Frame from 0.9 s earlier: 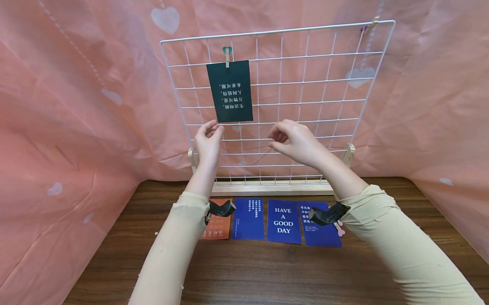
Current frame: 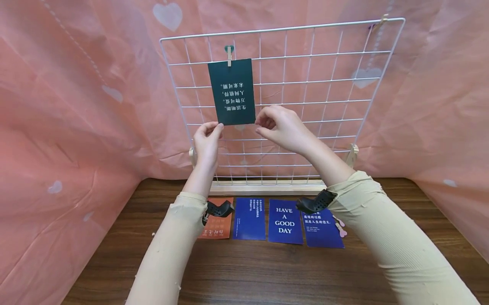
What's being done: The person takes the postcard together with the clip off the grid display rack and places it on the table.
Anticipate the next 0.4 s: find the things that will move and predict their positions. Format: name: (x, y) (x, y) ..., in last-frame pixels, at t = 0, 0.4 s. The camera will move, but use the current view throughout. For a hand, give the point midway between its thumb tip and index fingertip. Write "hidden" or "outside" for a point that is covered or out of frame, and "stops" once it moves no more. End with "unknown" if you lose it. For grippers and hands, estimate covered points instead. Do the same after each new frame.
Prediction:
right hand: (261, 127) (251, 84)

